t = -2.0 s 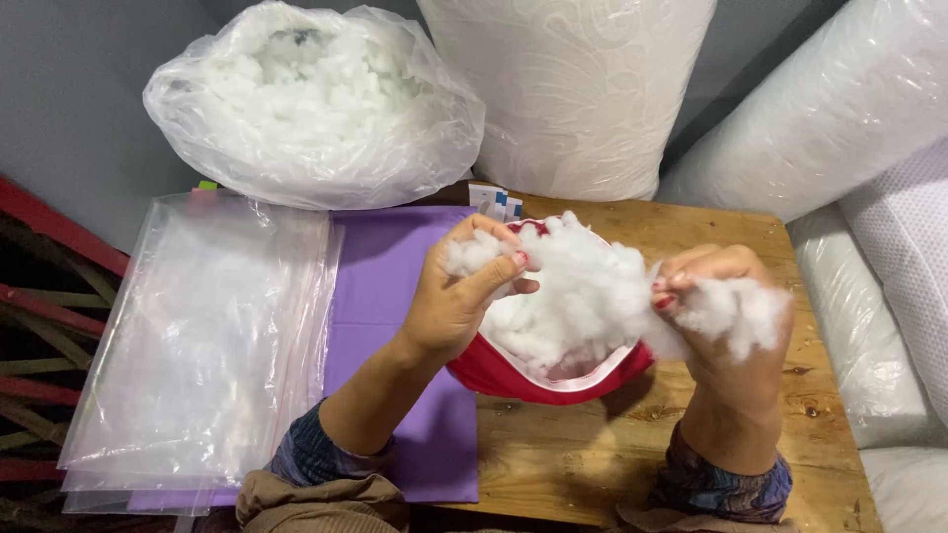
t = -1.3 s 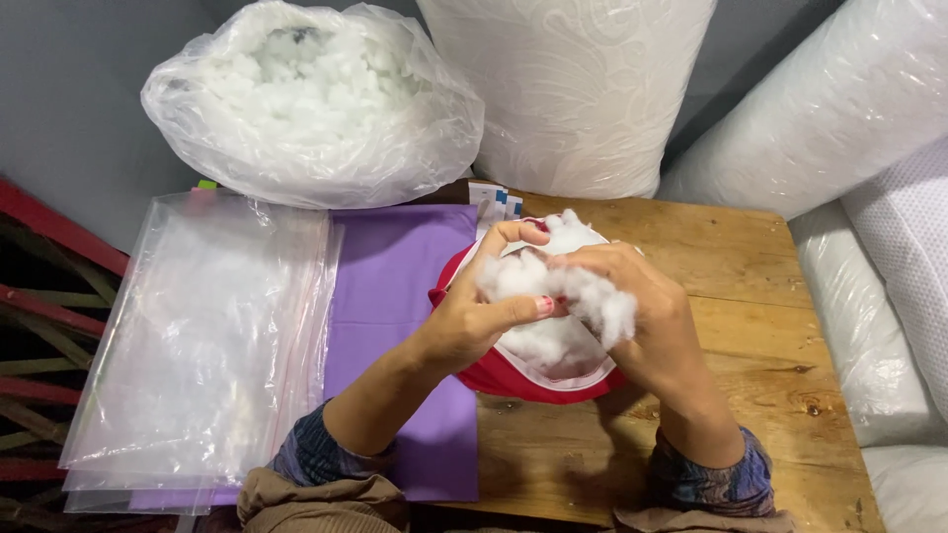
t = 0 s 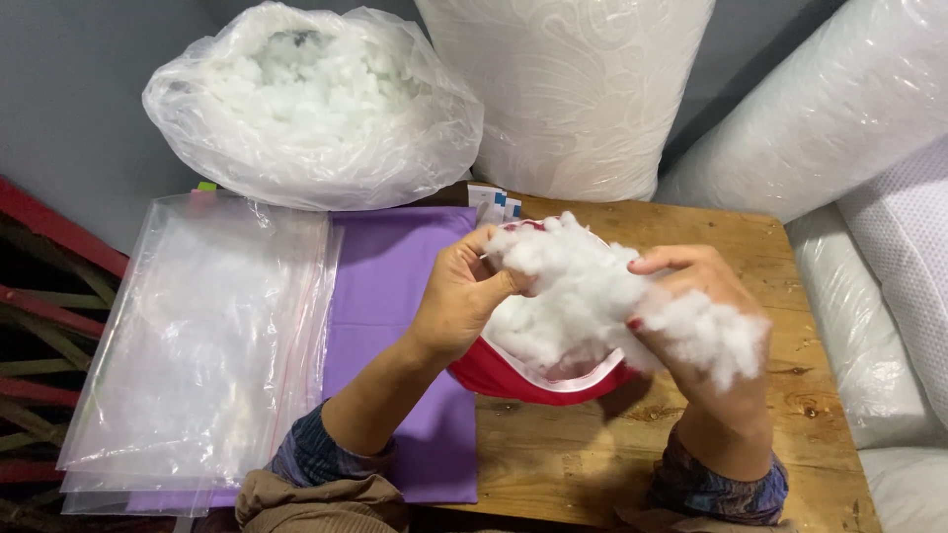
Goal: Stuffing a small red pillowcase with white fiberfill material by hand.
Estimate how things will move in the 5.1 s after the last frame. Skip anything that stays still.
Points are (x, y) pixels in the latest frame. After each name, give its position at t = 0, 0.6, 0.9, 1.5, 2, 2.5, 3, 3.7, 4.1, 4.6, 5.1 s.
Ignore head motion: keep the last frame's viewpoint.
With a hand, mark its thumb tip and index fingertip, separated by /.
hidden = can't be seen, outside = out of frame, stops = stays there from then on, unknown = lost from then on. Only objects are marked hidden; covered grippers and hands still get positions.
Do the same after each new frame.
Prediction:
clump of white fiberfill: (652, 311) (670, 312) (639, 321) (676, 307) (607, 310) (655, 306) (621, 311) (629, 311) (673, 301) (548, 274) hidden
left hand: (537, 272)/(530, 248) (537, 280)/(543, 257) (537, 292)/(529, 274) (528, 278)/(522, 257) (554, 296)/(548, 278) (545, 291)/(525, 262) (548, 308)/(541, 267) (535, 306)/(541, 281) (503, 284)/(513, 276) (527, 307)/(530, 266) (520, 324)/(512, 292)
right hand: (614, 314)/(631, 310) (746, 331)/(693, 312) (631, 340)/(623, 296) (649, 312)/(652, 296) (573, 324)/(589, 312) (679, 320)/(640, 309) (576, 316)/(588, 284) (589, 310)/(597, 289) (690, 301)/(690, 281) (560, 300)/(548, 241) (551, 324)/(552, 287)

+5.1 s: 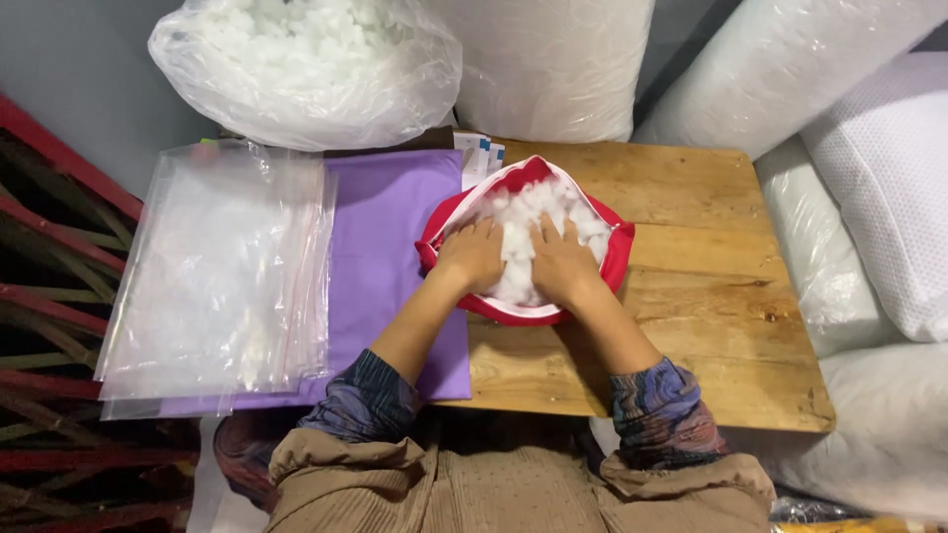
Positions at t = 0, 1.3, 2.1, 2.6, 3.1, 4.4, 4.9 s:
left hand: (505, 261)/(497, 234) (504, 233)/(500, 205) (540, 228)/(536, 172) (492, 266)/(498, 209) (541, 242)/(544, 166) (421, 154)/(401, 88) (287, 75)/(285, 45)
right hand: (534, 259)/(534, 226) (508, 228)/(507, 203) (559, 210)/(555, 175) (513, 240)/(516, 207) (548, 214)/(543, 167) (410, 150)/(401, 116) (312, 86)/(296, 58)

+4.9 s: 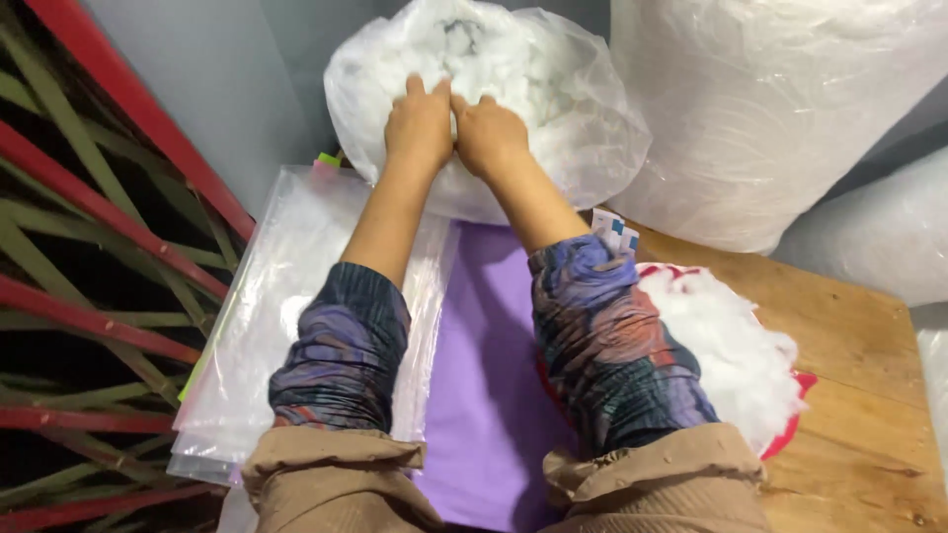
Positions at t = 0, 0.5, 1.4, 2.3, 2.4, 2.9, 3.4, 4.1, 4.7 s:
clump of white fiberfill: hidden (472, 49) (729, 317) (784, 315) (767, 306) (703, 307) (707, 307) (719, 320) (708, 320)
left hand: (441, 117)/(447, 84) (430, 59)/(441, 58) (712, 314)/(738, 281) (691, 322)/(712, 310) (708, 317)/(734, 293) (729, 320)/(727, 268) (717, 321)/(722, 278) (704, 315)/(700, 301) (726, 339)/(714, 340)
right hand: (462, 133)/(452, 98) (502, 61)/(500, 64) (729, 334)/(711, 314) (837, 327)/(824, 319) (815, 349)/(796, 303) (730, 374)/(736, 310) (746, 376)/(740, 357) (873, 394)/(869, 359) (796, 370)/(808, 359)

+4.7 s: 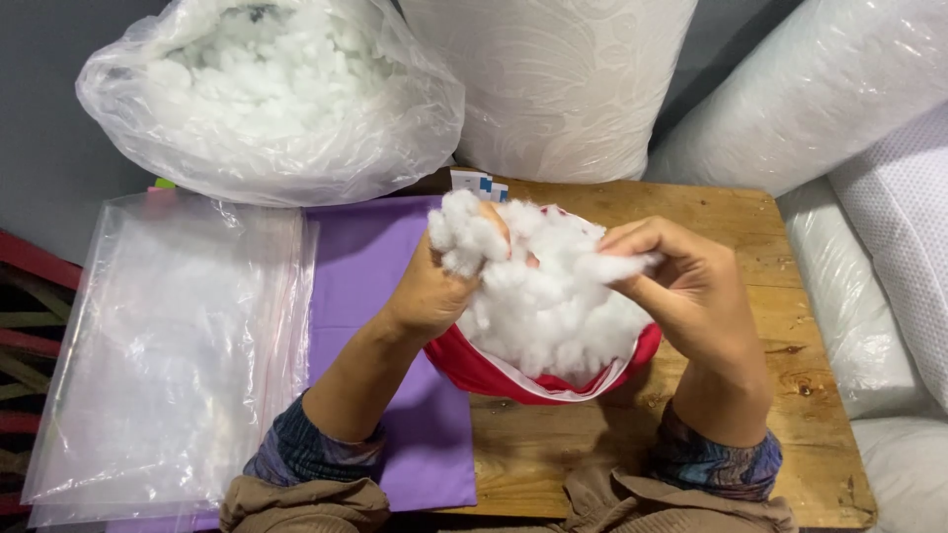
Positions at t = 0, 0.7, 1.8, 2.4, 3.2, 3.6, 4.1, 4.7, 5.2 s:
clump of white fiberfill: (511, 249) (537, 289) (578, 287) (576, 294) (574, 313) (593, 298) (550, 268) (557, 280) (550, 282)
left hand: (518, 263)/(522, 267) (540, 290)/(553, 284) (499, 304)/(535, 276) (504, 307)/(534, 275) (518, 302)/(540, 277) (512, 267)/(526, 241) (524, 259)/(535, 230) (550, 294)/(547, 223) (527, 291)/(535, 273)
right hand: (602, 276)/(611, 263) (575, 299)/(576, 293) (648, 280)/(656, 280) (626, 279)/(624, 270) (591, 330)/(586, 299) (694, 360)/(653, 315) (588, 298)/(574, 280) (584, 295)/(577, 287) (571, 287)/(571, 285)

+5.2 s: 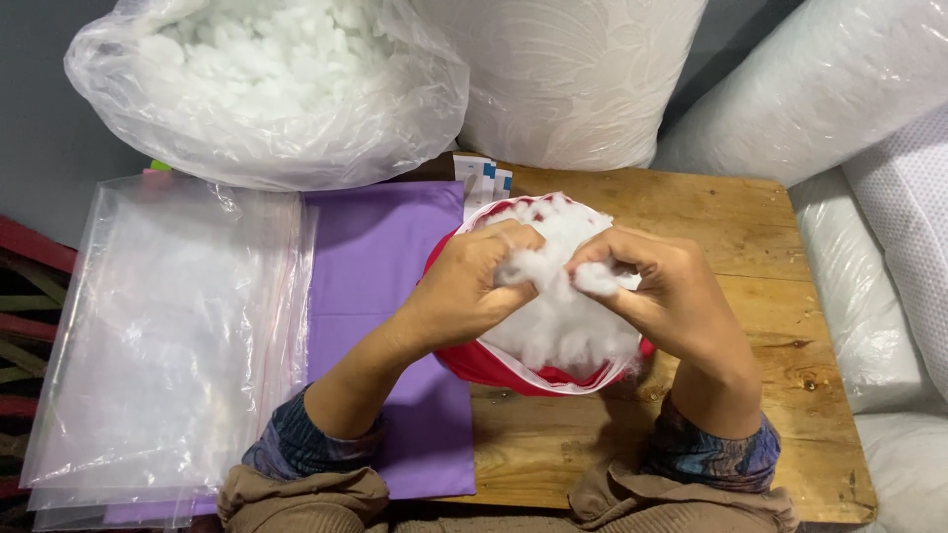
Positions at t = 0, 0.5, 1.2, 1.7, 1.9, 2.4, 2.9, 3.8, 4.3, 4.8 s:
clump of white fiberfill: (555, 272) (585, 258) (500, 259) (484, 234) (498, 233) (514, 257) (508, 250) (533, 252) (538, 261) (539, 264)
left hand: (531, 281)/(539, 263) (493, 251)/(509, 224) (496, 286)/(502, 229) (518, 245)/(519, 212) (528, 244)/(527, 216) (546, 271)/(537, 258) (517, 265)/(523, 218) (535, 254)/(532, 230) (545, 267)/(541, 239) (547, 276)/(542, 241)
right hand: (577, 278)/(576, 275) (684, 286)/(697, 265) (560, 303)/(545, 276) (595, 296)/(596, 226) (542, 330)/(540, 284) (626, 260)/(627, 254) (558, 308)/(559, 257) (658, 291)/(691, 263) (571, 291)/(568, 232) (563, 292)/(559, 233)

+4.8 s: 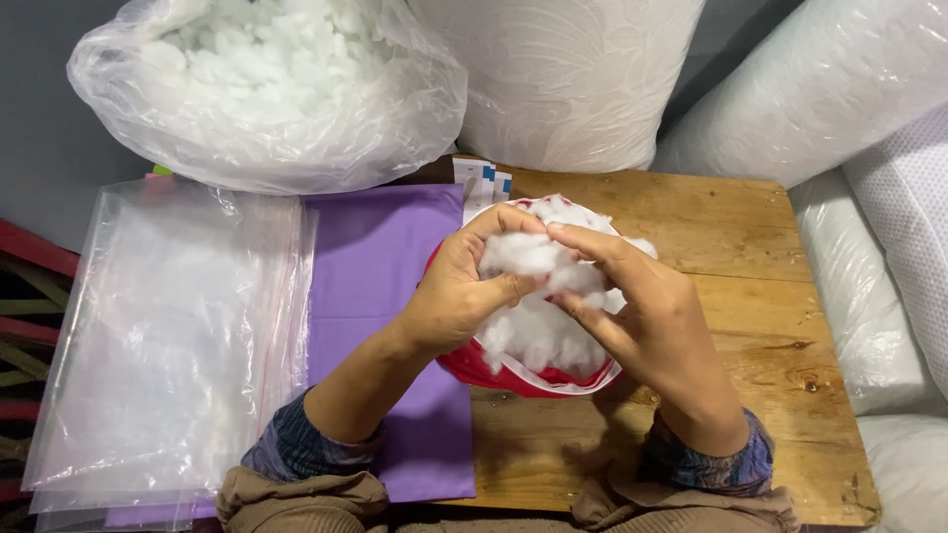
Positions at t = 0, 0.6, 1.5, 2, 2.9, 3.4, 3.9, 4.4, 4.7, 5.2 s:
clump of white fiberfill: (539, 265) (550, 279) (562, 291) (614, 296) (609, 273) (558, 291) (618, 286) (590, 296) (569, 252) hidden
left hand: (547, 276)/(542, 242) (514, 289)/(535, 278) (547, 283)/(550, 267) (498, 253)/(529, 203) (536, 272)/(530, 260) (536, 267)/(528, 250) (518, 250)/(524, 242) (542, 287)/(536, 265) (550, 289)/(566, 240) (497, 318)/(502, 299)
right hand: (563, 292)/(559, 234) (563, 312)/(569, 235) (581, 304)/(578, 290) (619, 307)/(621, 279) (640, 269)/(646, 254) (575, 306)/(557, 296) (634, 302)/(639, 279) (603, 293)/(605, 279) (599, 284)/(570, 223) (550, 324)/(548, 285)

